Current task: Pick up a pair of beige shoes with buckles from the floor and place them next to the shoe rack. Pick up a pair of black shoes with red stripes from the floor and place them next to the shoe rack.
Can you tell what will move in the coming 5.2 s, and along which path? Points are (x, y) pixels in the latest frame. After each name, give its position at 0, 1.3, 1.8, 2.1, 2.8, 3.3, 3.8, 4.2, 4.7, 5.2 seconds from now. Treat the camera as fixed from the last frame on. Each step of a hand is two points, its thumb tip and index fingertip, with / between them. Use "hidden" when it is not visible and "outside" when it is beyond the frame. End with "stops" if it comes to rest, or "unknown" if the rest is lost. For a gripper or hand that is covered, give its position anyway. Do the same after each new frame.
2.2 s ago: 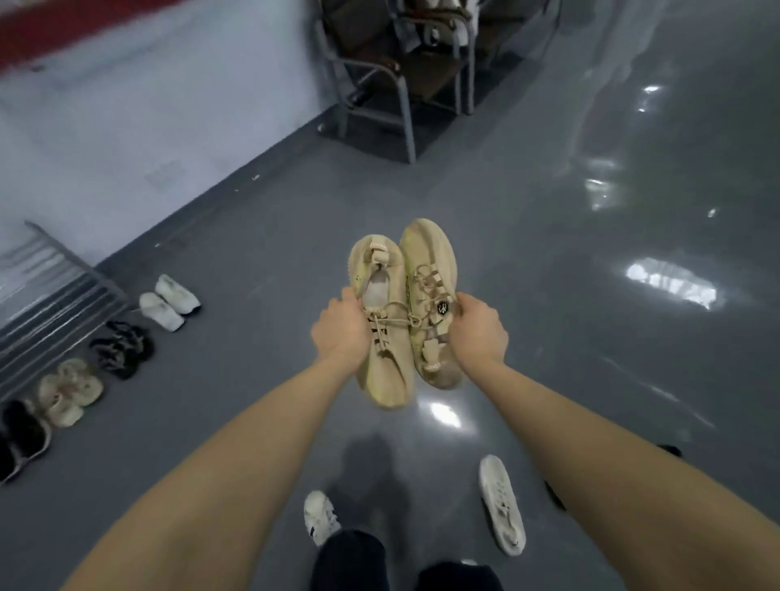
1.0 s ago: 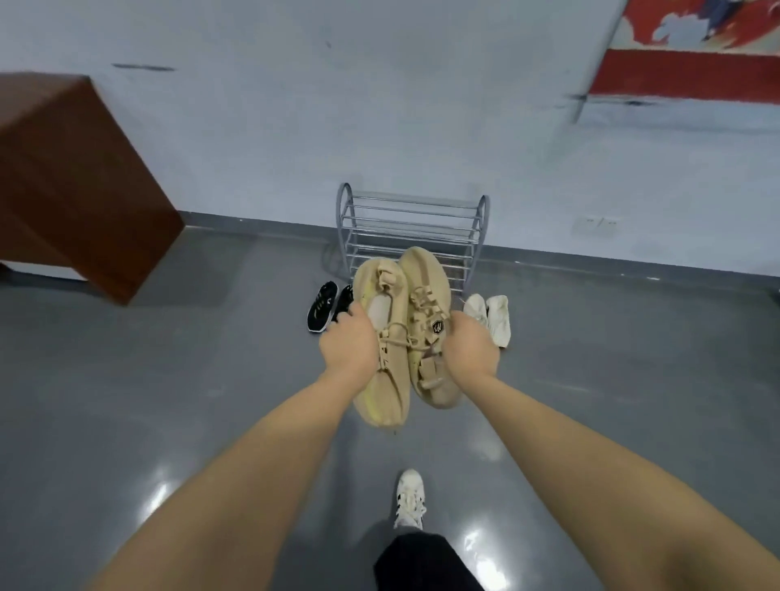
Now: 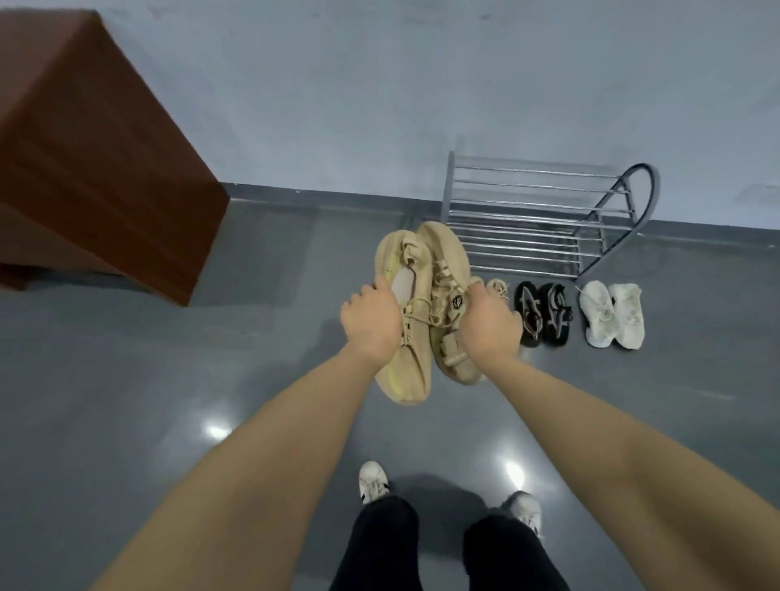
beige shoe with pale insole: (405, 317) (400, 370) (401, 367) (401, 363) (400, 391) (400, 391) (400, 391) hidden hidden hidden
beige shoe with round black badge: (450, 302) (430, 375) (429, 374) (425, 387) (425, 387) (425, 387) (425, 387) hidden hidden hidden
left hand: (383, 306)/(378, 287) (387, 358)/(387, 364) (394, 366)/(388, 360) (399, 366)/(393, 360) (442, 318)/(439, 316) (499, 316)/(496, 317) (649, 503)/(644, 495) outside unknown
right hand: (484, 310)/(474, 299) (441, 377)/(434, 377) (437, 377)/(435, 374) (436, 376)/(441, 370) (493, 335)/(489, 331) (560, 373)/(552, 362) outside outside unknown

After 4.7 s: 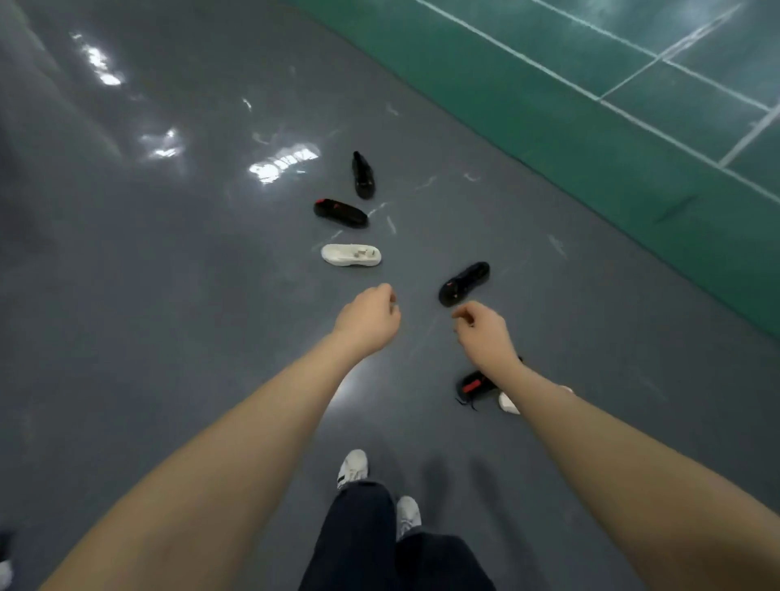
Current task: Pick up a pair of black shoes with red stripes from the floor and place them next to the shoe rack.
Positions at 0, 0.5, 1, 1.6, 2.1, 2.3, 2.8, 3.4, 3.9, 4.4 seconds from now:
black shoe with red stripe and red tongue label: (479, 384) (479, 384) (479, 384) (479, 384) (496, 370) (493, 375) (499, 349) (468, 256) (407, 181) (370, 113)
left hand: (394, 301)/(393, 297) (492, 262)/(490, 263) (536, 265)/(533, 265) (518, 320)/(515, 321) (487, 363)/(485, 359) (479, 371)/(477, 364) (494, 351)/(482, 341) (449, 268)/(448, 270) (387, 195)/(386, 197) (349, 131)/(350, 134)
right hand: (465, 320)/(451, 318) (551, 299)/(538, 293) (589, 303)/(576, 300) (542, 349)/(537, 349) (494, 377)/(500, 386) (489, 384)/(497, 388) (503, 367)/(507, 361) (484, 274)/(485, 263) (429, 193)/(427, 184) (395, 119)/(392, 114)

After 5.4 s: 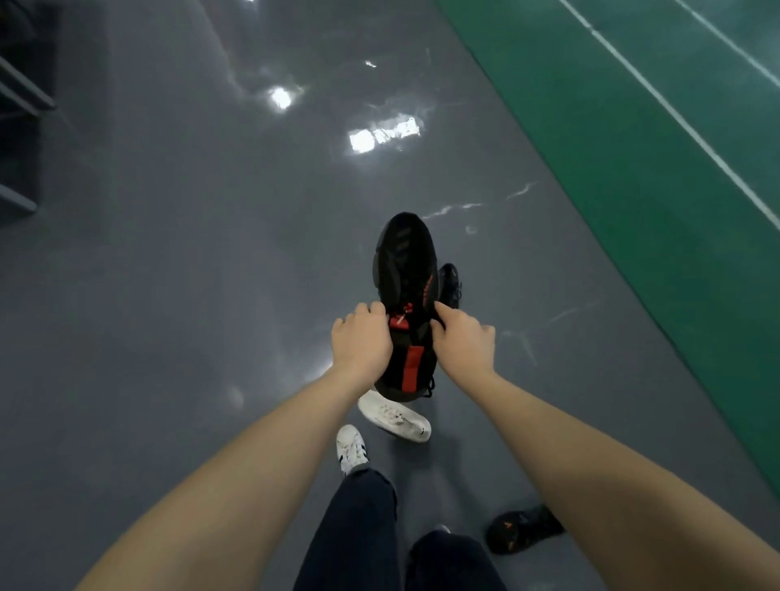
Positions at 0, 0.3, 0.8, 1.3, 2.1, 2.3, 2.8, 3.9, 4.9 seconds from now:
black shoe with red stripe and red tongue label: (406, 306) (365, 281) (372, 298) (368, 339) (364, 342) (360, 337) (305, 328) outside outside
black shoe with red stripe and red tongue loop: (407, 353) (407, 353) (407, 353) (396, 338) (394, 349) (394, 347) (343, 327) (40, 486) outside
left hand: (379, 311)/(375, 313) (340, 286)/(339, 293) (359, 304)/(356, 311) (360, 348)/(360, 357) (358, 352)/(359, 358) (352, 348)/(353, 355) (295, 347)/(298, 351) outside outside
right hand: (442, 318)/(436, 323) (395, 286)/(392, 286) (393, 297)/(391, 298) (404, 345)/(412, 332) (411, 350)/(406, 342) (408, 343)/(404, 338) (361, 322)/(355, 313) (67, 439)/(40, 441) outside

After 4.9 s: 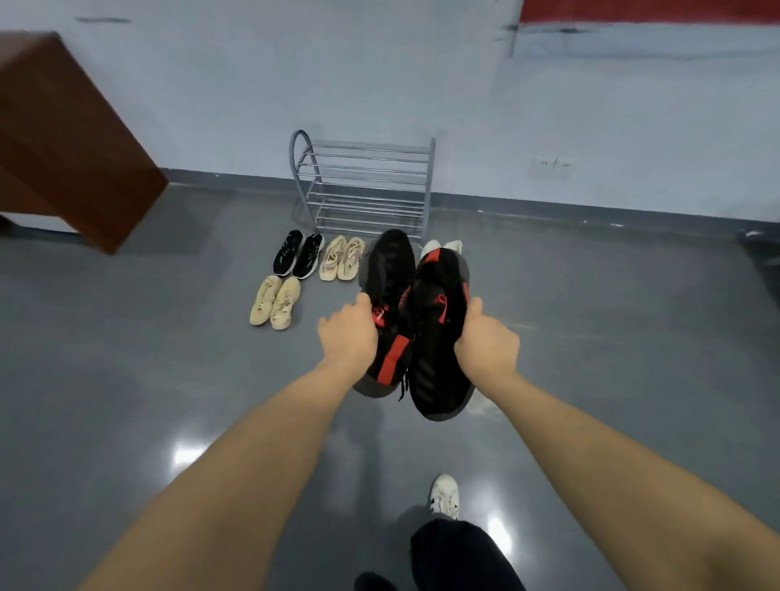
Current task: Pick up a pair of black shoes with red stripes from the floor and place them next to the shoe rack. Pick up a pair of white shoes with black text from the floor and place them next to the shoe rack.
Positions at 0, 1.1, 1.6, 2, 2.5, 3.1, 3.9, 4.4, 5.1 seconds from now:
black shoe with red stripe and red tongue label: (386, 312) (228, 204) (251, 192) (265, 192) (276, 229) (302, 294) (314, 301) (305, 319) (305, 319)
black shoe with red stripe and red tongue loop: (440, 334) (304, 240) (312, 229) (319, 231) (315, 260) (336, 318) (343, 320) (334, 328) (334, 328)
left hand: (354, 317)/(360, 312) (207, 208)/(213, 213) (229, 198)/(236, 198) (247, 197)/(251, 197) (259, 229)/(266, 229) (293, 289)/(289, 294) (304, 309)/(302, 305) (300, 282)/(301, 279) (310, 191)/(315, 194)
right hand: (477, 337)/(475, 319) (304, 212)/(303, 199) (311, 196)/(311, 190) (316, 199)/(317, 192) (312, 234)/(315, 228) (336, 302)/(336, 298) (341, 314)/(343, 310) (332, 289)/(335, 288) (344, 213)/(346, 214)

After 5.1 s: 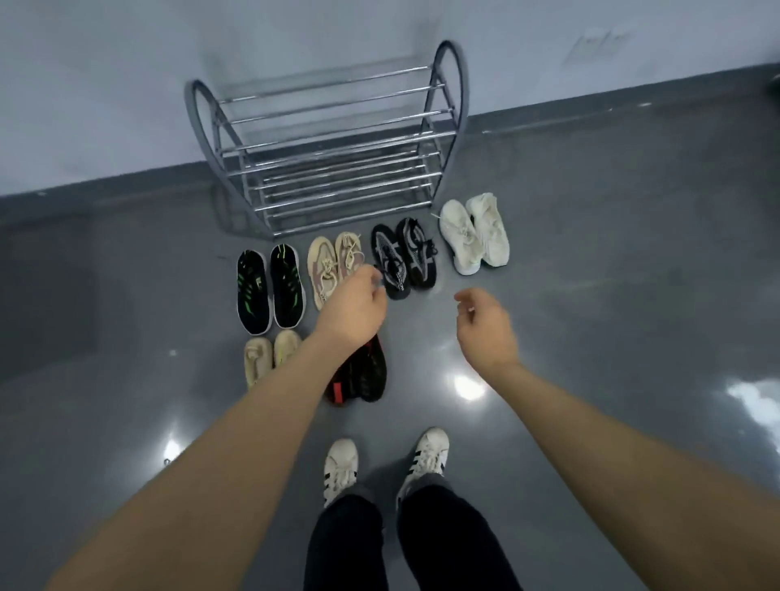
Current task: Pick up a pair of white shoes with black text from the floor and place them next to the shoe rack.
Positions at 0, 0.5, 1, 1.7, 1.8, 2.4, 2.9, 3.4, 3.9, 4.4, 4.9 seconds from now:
left hand: (379, 284)/(381, 277) (561, 328)/(565, 322) outside unknown
right hand: (465, 303)/(456, 295) (690, 412)/(666, 390) outside outside unknown

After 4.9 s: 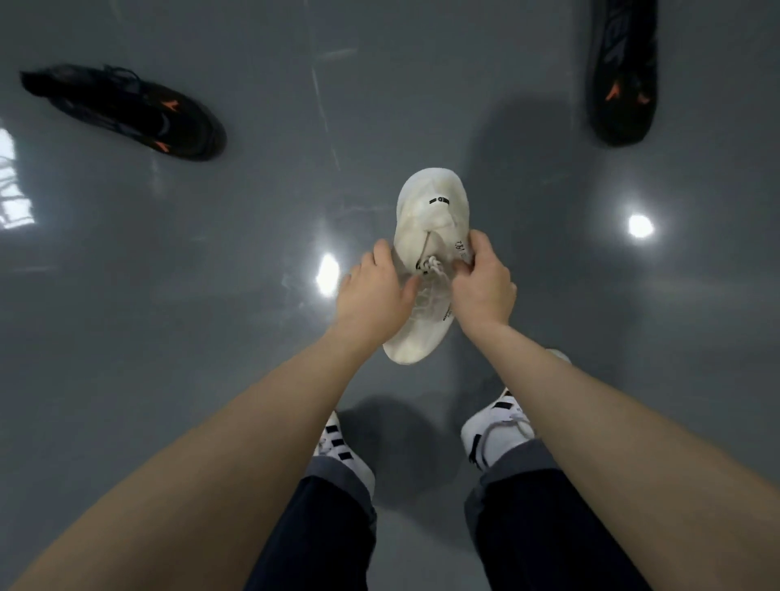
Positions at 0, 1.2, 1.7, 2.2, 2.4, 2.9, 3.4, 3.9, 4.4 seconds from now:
white shoe with black text and black tongue logo: (428, 264) hidden hidden outside outside outside outside outside hidden

